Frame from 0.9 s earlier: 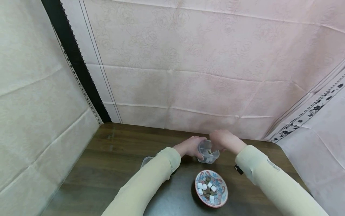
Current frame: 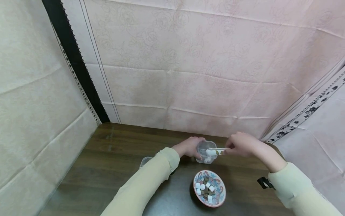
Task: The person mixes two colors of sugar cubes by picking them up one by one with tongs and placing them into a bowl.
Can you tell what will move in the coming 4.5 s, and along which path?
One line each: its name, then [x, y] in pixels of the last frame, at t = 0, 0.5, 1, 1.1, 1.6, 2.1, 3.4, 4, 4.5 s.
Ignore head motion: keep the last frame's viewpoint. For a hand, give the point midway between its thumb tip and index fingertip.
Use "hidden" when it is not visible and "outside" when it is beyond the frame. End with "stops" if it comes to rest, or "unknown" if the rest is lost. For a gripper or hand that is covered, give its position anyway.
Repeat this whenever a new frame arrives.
small tongs with white paw-shaped tips: [219, 151] [222, 168] [221, 177] [221, 178] [220, 160] [217, 147] [209, 150] stops
white sugar cube: [208, 152] [210, 169] [209, 179] [209, 179] [211, 182] stops
right hand: [224, 154] [229, 172] [228, 181] [228, 181] [228, 165] [222, 151] [213, 149] stops

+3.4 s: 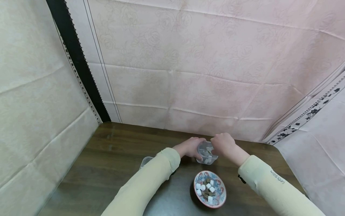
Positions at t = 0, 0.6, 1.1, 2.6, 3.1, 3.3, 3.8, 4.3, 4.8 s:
small tongs with white paw-shaped tips: [210, 151] [210, 150] [209, 150] [219, 159] [223, 175] [223, 182] [224, 186] [224, 168] [222, 152]
white sugar cube: hidden hidden hidden [207, 159] [209, 176] [210, 183] [208, 191] [206, 195] [206, 195]
right hand: [214, 150] [215, 149] [214, 148] [224, 162] [229, 180] [232, 186] [233, 190] [231, 173] [226, 155]

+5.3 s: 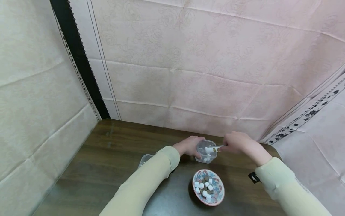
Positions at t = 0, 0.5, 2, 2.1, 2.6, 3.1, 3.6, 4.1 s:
small tongs with white paw-shaped tips: [216, 148] [212, 150] [220, 148] [222, 152] [226, 174] [225, 174] [222, 147] [216, 147]
white sugar cube: hidden hidden [210, 150] [211, 153] [214, 176] [214, 185] stops
right hand: [223, 150] [215, 147] [228, 151] [230, 155] [234, 177] [232, 176] [227, 151] [221, 148]

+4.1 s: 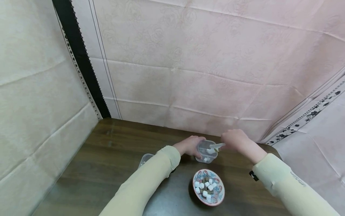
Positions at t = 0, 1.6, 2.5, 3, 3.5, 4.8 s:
small tongs with white paw-shaped tips: [216, 147] [211, 150] [217, 146] [221, 160] [220, 175] [217, 144]
white sugar cube: hidden hidden [209, 150] [210, 163] [210, 180] [207, 189]
right hand: [222, 148] [215, 148] [223, 147] [228, 161] [228, 176] [225, 146]

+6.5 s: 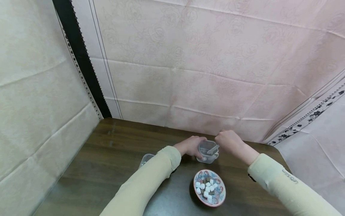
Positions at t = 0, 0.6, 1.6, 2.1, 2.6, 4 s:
small tongs with white paw-shaped tips: [214, 149] [211, 152] [224, 151] [224, 170] [219, 175] hidden
white sugar cube: hidden hidden [213, 153] [211, 172] [204, 181] [204, 181]
right hand: [219, 147] [216, 150] [232, 153] [231, 171] [225, 177] unknown

